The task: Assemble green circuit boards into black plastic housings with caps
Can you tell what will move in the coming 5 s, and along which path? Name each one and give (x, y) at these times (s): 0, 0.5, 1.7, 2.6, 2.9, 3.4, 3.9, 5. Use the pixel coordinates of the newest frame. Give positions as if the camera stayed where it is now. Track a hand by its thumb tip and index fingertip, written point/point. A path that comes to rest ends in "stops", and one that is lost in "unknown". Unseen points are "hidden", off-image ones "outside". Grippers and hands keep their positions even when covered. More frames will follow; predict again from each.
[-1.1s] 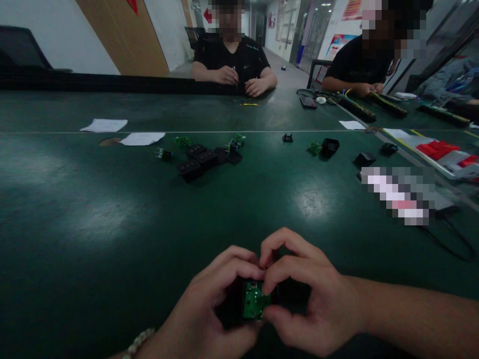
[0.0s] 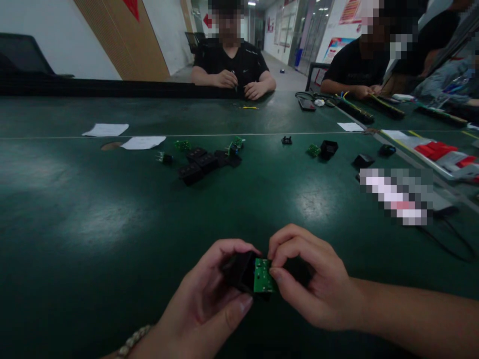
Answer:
black plastic housing: (244, 272) (248, 268) (250, 269) (247, 283) (245, 286) (247, 276) (248, 282) (249, 282)
small green circuit board: (263, 276) (261, 277) (262, 280) (260, 295) (257, 298) (269, 216) (289, 153) hidden
black cap with plug prongs: (287, 141) (287, 141) (287, 141) (287, 141) (287, 141) (287, 141) (287, 141) (265, 149)
left hand: (251, 294)/(254, 257) (239, 267)/(250, 241) (240, 263)/(255, 243) (244, 255)/(257, 261) (246, 256)/(259, 265) (240, 246)/(253, 253) (244, 249)/(256, 256) (239, 247)/(255, 260)
right hand: (275, 274)/(275, 274) (277, 274)/(273, 281) (279, 275)/(274, 279) (277, 284)/(274, 291) (274, 289)/(270, 293) (275, 216)/(279, 221) (292, 154)/(293, 156) (282, 141)/(278, 139)

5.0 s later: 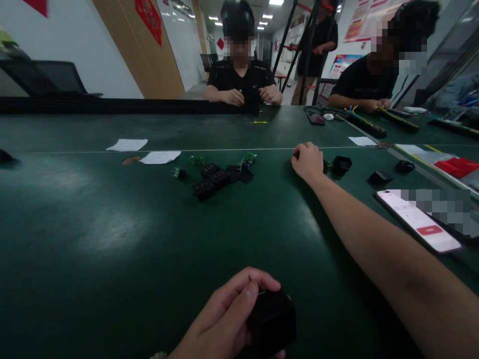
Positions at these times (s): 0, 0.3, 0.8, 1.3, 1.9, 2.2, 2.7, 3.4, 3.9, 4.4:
black plastic housing: (272, 320) (270, 317) (268, 306) (272, 301) (275, 306) (267, 301) (268, 302) (275, 302) (278, 305) (281, 306)
black cap with plug prongs: (282, 168) (276, 171) (304, 253) (301, 312) (294, 316) (288, 306) (285, 308) (307, 248) (318, 169) (299, 167)
left hand: (260, 278)/(277, 292) (257, 277)/(273, 291) (257, 283)/(273, 277) (265, 288)/(277, 275) (267, 286)/(282, 277) (264, 282)/(277, 274) (267, 284)/(279, 276) (260, 279)/(274, 277) (265, 282)/(274, 279) (267, 283)/(277, 281)
right hand: (295, 156)/(292, 154) (269, 176)/(271, 166) (302, 262)/(297, 242) (303, 324)/(287, 294) (291, 353)/(290, 281) (295, 333)/(290, 291) (294, 327)/(288, 292) (308, 266)/(308, 239) (314, 171)/(309, 169) (276, 189)/(270, 178)

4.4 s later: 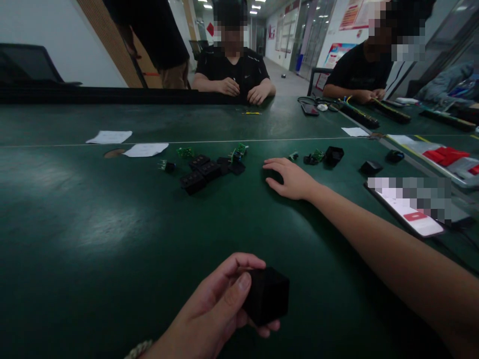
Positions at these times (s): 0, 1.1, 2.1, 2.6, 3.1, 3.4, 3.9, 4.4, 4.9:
small green circuit board: (293, 157) (295, 163) (282, 149) stops
right hand: (267, 181)/(261, 170) (285, 166)/(292, 158) (279, 173)/(276, 167) (291, 164)/(303, 160) (303, 165)/(297, 152) (305, 164)/(312, 156) (277, 175)/(279, 178) (256, 168)/(255, 153) (272, 157)/(281, 149)

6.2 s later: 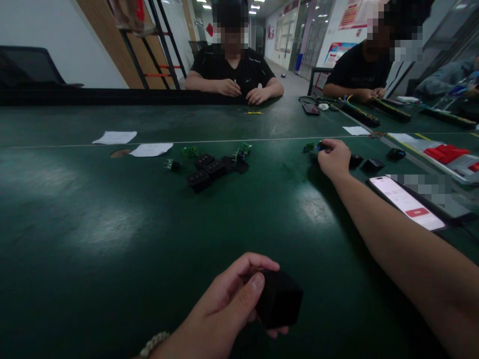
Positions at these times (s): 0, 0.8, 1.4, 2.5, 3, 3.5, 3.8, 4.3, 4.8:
black plastic housing: (280, 299) (279, 298) (280, 296) (281, 296) (279, 295) (280, 294) (281, 295) (279, 294) (267, 276)
green circuit board with capacitors: (321, 149) (293, 175) (314, 148) stops
green circuit board with blue component: (244, 150) (244, 150) (244, 150) (244, 150) (244, 150) (244, 150) (244, 150) (253, 147) (277, 171)
left hand: (267, 272)/(277, 274) (268, 269)/(277, 272) (269, 271)/(277, 274) (269, 267)/(280, 270) (268, 267)/(278, 272) (266, 264)/(279, 269) (269, 270)/(280, 274) (268, 266)/(278, 269) (256, 250)/(268, 256)
right hand: (320, 151)/(316, 143) (303, 179)/(300, 179) (322, 157)/(348, 146) (254, 181)/(252, 176) (242, 165)/(239, 157) (248, 160)/(239, 158) (253, 162)/(239, 142) (255, 141)/(257, 148) (281, 168)/(271, 178)

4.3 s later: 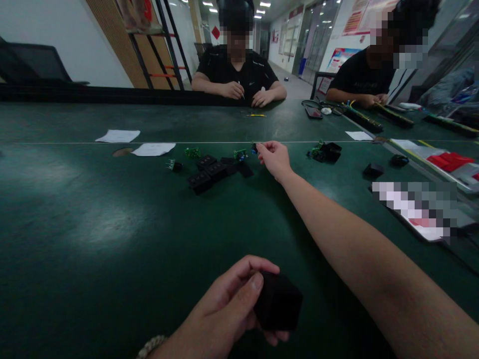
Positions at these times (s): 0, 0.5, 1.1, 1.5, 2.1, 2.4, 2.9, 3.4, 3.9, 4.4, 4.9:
black plastic housing: (279, 302) (266, 283) (266, 278) (267, 277) (258, 279) (255, 282) (264, 282) (263, 279) stops
green circuit board with blue component: (255, 150) (280, 174) (303, 238) (300, 275) (290, 292) (276, 291) (275, 287) (275, 284) (291, 262) (276, 291) (296, 250)
left hand: (268, 273)/(278, 275) (256, 255)/(268, 261) (252, 259)/(267, 259) (252, 258)/(269, 259) (252, 259)/(273, 257) (252, 261)/(271, 257) (251, 260)/(273, 259) (255, 264)/(272, 260) (251, 260)/(268, 257) (255, 265)/(273, 260) (251, 256)/(271, 256)
right hand: (257, 144)/(259, 150) (283, 171)/(272, 182) (303, 258)/(299, 223) (300, 281)/(306, 267) (291, 309)/(288, 270) (283, 305)/(273, 272) (287, 317)/(283, 254) (290, 287)/(287, 288) (294, 263)/(297, 269) (290, 292)/(290, 296) (298, 247)/(294, 252)

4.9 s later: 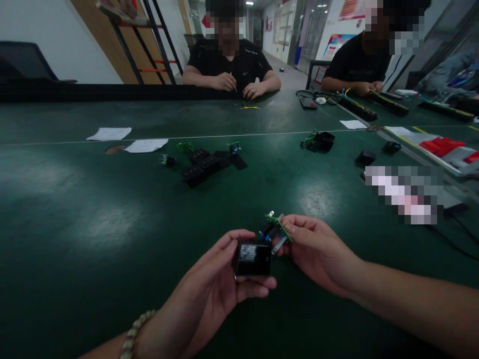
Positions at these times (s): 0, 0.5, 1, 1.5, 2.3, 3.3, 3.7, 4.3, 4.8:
black plastic housing: (253, 259) (242, 253) stops
green circuit board with blue component: (276, 229) (283, 216) (276, 225) (287, 226) (279, 239) (278, 244) (277, 243) (275, 245) (273, 246)
left hand: (239, 240)/(257, 239) (227, 234)/(247, 234) (228, 236)/(250, 237) stops
right hand: (282, 229)/(279, 234) (291, 215)/(281, 203) (287, 226)/(278, 212) (281, 263)/(274, 210) (276, 266)/(273, 225) (279, 273)/(280, 230) (281, 262)/(269, 229) (282, 266)/(273, 228) (285, 261)/(274, 237)

